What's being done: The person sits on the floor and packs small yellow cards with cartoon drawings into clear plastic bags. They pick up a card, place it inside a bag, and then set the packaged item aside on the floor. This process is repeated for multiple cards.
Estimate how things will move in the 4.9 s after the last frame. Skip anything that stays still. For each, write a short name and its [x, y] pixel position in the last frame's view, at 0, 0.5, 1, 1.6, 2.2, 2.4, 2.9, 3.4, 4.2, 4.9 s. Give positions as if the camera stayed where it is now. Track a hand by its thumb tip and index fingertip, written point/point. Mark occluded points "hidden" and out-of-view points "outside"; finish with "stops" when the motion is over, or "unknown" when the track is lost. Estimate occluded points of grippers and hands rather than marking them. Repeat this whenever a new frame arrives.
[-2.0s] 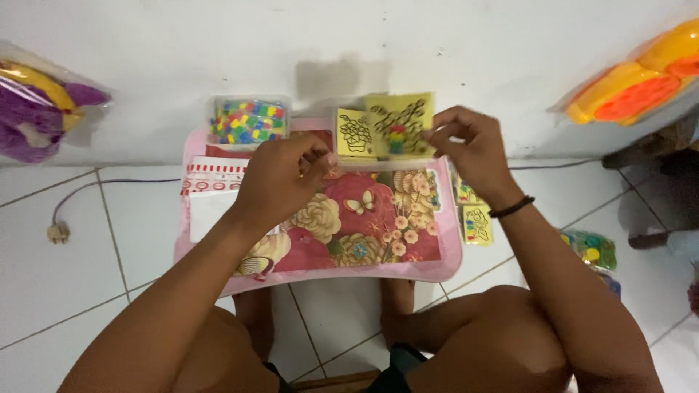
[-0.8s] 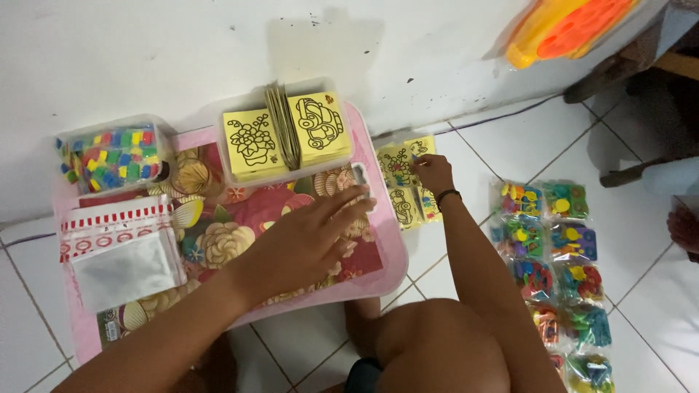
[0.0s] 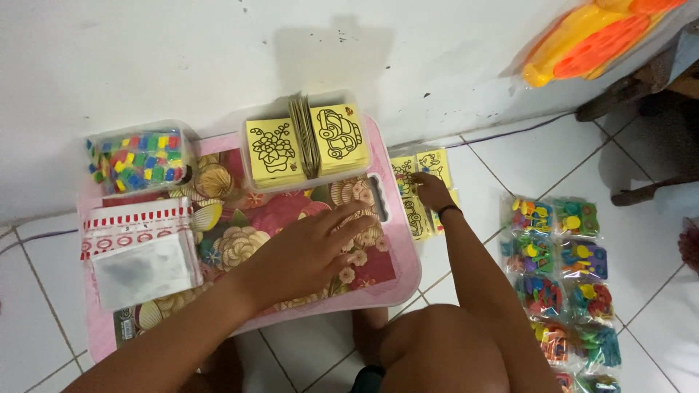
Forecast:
left hand: [345, 258]/[376, 220] [296, 273]/[313, 246] [226, 289]/[248, 258] [171, 299]/[188, 271] [143, 299]/[171, 273] [139, 300]/[166, 278] [155, 292]/[173, 277] [155, 303]/[166, 275] [164, 300]/[176, 274] [168, 299]/[183, 267]
right hand: [422, 189]/[412, 175] [419, 172]/[414, 168] [347, 202]/[342, 190] [248, 261]/[255, 247] [231, 267]/[211, 257] [239, 263]/[208, 256] [252, 248]/[256, 241] [235, 242]/[234, 243] [230, 255]/[232, 249] [249, 264]/[235, 248]

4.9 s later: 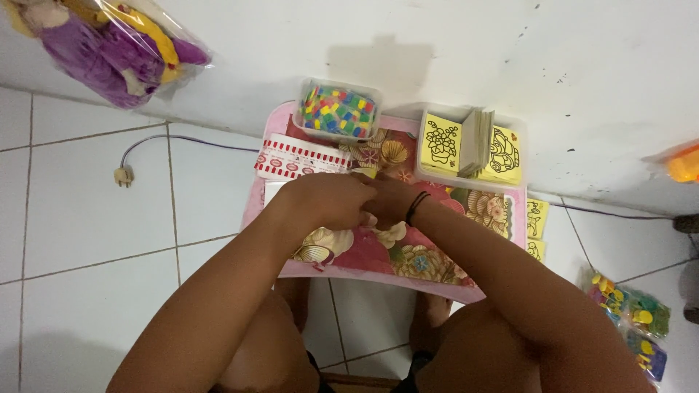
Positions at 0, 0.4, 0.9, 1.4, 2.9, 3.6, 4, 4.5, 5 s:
clear plastic bag: [274, 193] [365, 207] [421, 149] [416, 152] [416, 154] [419, 155] [420, 163] stops
left hand: [366, 221]/[371, 203] [367, 214]/[369, 201] [435, 197]/[420, 167] [422, 171]/[422, 169] [415, 175]/[418, 166] [400, 168]/[395, 165] [403, 167]/[396, 168] [386, 169]/[387, 170] [387, 169]/[388, 172]
right hand: [375, 227]/[367, 209] [397, 228]/[396, 218] [456, 163]/[458, 159] [444, 168]/[440, 140] [456, 153]/[443, 153] [471, 139]/[465, 132] [446, 163]/[446, 157] [447, 176]/[447, 160] [444, 157]/[449, 152]

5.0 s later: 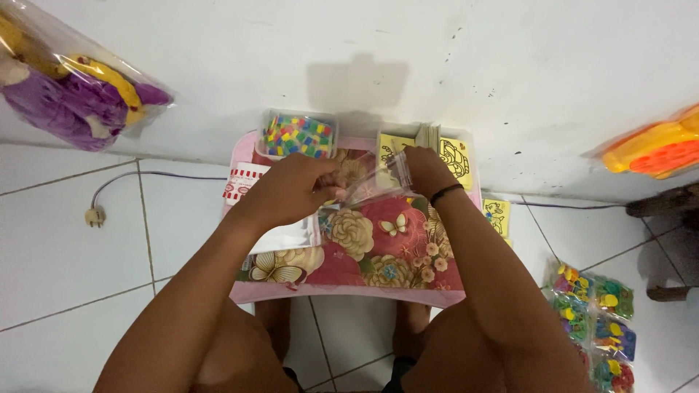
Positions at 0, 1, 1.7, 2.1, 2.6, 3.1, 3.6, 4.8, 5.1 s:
clear plastic bag: [371, 180] [362, 176] [368, 174] [364, 170] [372, 174] [380, 177] [375, 182] [369, 195] [371, 195]
yellow card with flower drawing: [394, 153] [425, 131] [427, 146] [431, 144] [421, 155] [395, 172] [374, 196] [341, 225] [342, 226]
left hand: [335, 191]/[337, 194] [340, 194]/[344, 184] [352, 195]/[354, 190] [351, 191]/[356, 188] [351, 186]/[356, 183] [366, 202]/[371, 193] [373, 195]/[379, 193] [370, 192]/[352, 200] [380, 199]/[351, 210]
right hand: [401, 172]/[405, 167] [467, 161]/[451, 121] [466, 143]/[473, 128] [471, 141]/[474, 128] [458, 144]/[460, 134] [431, 152]/[440, 130] [404, 166]/[410, 148] [382, 191]/[384, 177] [379, 193]/[385, 186]

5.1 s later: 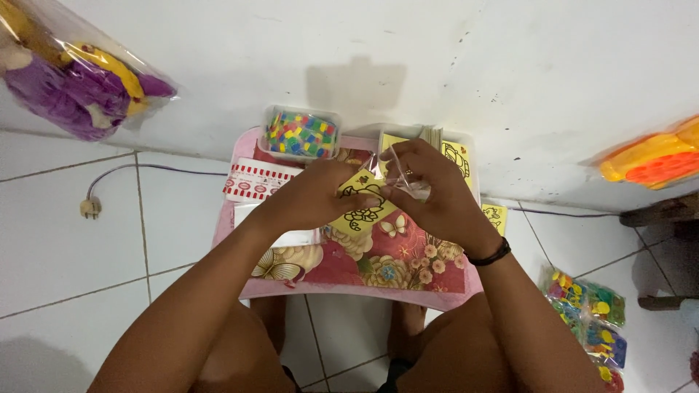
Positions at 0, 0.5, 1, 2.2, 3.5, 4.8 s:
clear plastic bag: [374, 191] [372, 195] [371, 195] [346, 175] [276, 137] [233, 156]
yellow card with flower drawing: [362, 203] [363, 206] [361, 205] [333, 183] [265, 157] [223, 175]
left hand: [382, 194]/[352, 206] [377, 199]/[355, 208] [376, 201]/[364, 205] [346, 178]/[342, 158] [264, 148]/[258, 144] [220, 166]/[215, 167]
right hand: [382, 189]/[387, 182] [378, 193]/[389, 189] [382, 189]/[389, 186] [409, 153]/[413, 176] [346, 182]/[338, 163] [304, 179]/[302, 157]

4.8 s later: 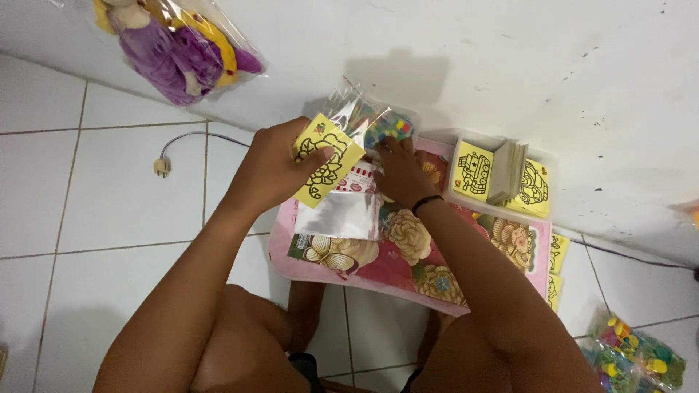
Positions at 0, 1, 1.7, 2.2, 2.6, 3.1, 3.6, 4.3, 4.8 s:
clear plastic bag: [336, 142] [343, 147] [371, 157] [403, 180] [438, 197] [458, 202] [454, 206] [462, 203] [467, 216]
yellow card with flower drawing: [323, 159] [328, 164] [355, 172] [382, 189] [416, 204] [437, 208] [439, 213] [443, 209] [447, 219]
small packet of colored pieces: hidden [388, 134] [425, 136] [472, 151] [505, 171] [512, 190] [463, 201] [452, 198] [448, 203]
left hand: [323, 150]/[317, 150] [330, 154]/[326, 155] [361, 162]/[354, 164] [392, 191]/[387, 177] [427, 202]/[427, 190] [456, 202]/[453, 182] [464, 204]/[461, 185] [450, 206]/[454, 174] [447, 213]/[473, 173]
right hand: [376, 173]/[377, 152] [382, 158]/[384, 140] [445, 131]/[438, 125] [497, 144]/[492, 135] [533, 167]/[527, 153] [534, 179]/[527, 166] [490, 198]/[492, 178] [467, 194]/[467, 194] [472, 202]/[463, 193]

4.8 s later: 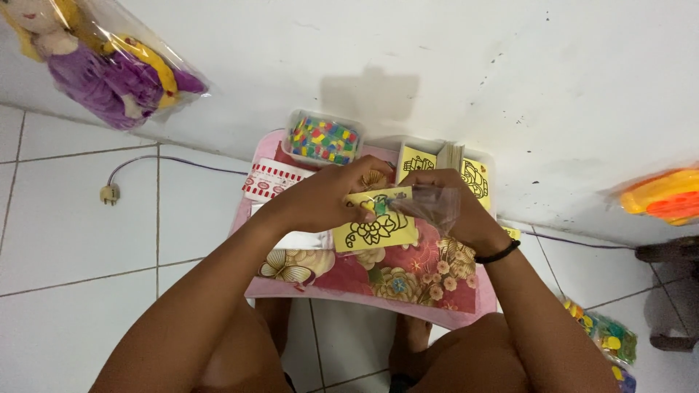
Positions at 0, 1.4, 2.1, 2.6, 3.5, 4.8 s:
clear plastic bag: [393, 216] [388, 216] [389, 216] [377, 195] [349, 181] [353, 187]
yellow card with flower drawing: [375, 221] [370, 219] [372, 219] [357, 201] [332, 188] [333, 193]
small packet of colored pieces: [375, 205] [364, 204] [369, 203] [353, 187] [324, 176] [326, 181]
left hand: [370, 215]/[392, 175] [367, 215]/[393, 176] [369, 210]/[393, 178] [350, 194]/[371, 170] [321, 184]/[333, 154] [323, 190]/[339, 163]
right hand: [397, 203]/[391, 195] [386, 224]/[367, 191] [377, 216]/[376, 199] [389, 184]/[391, 182] [380, 194]/[389, 175] [407, 177]/[405, 169]

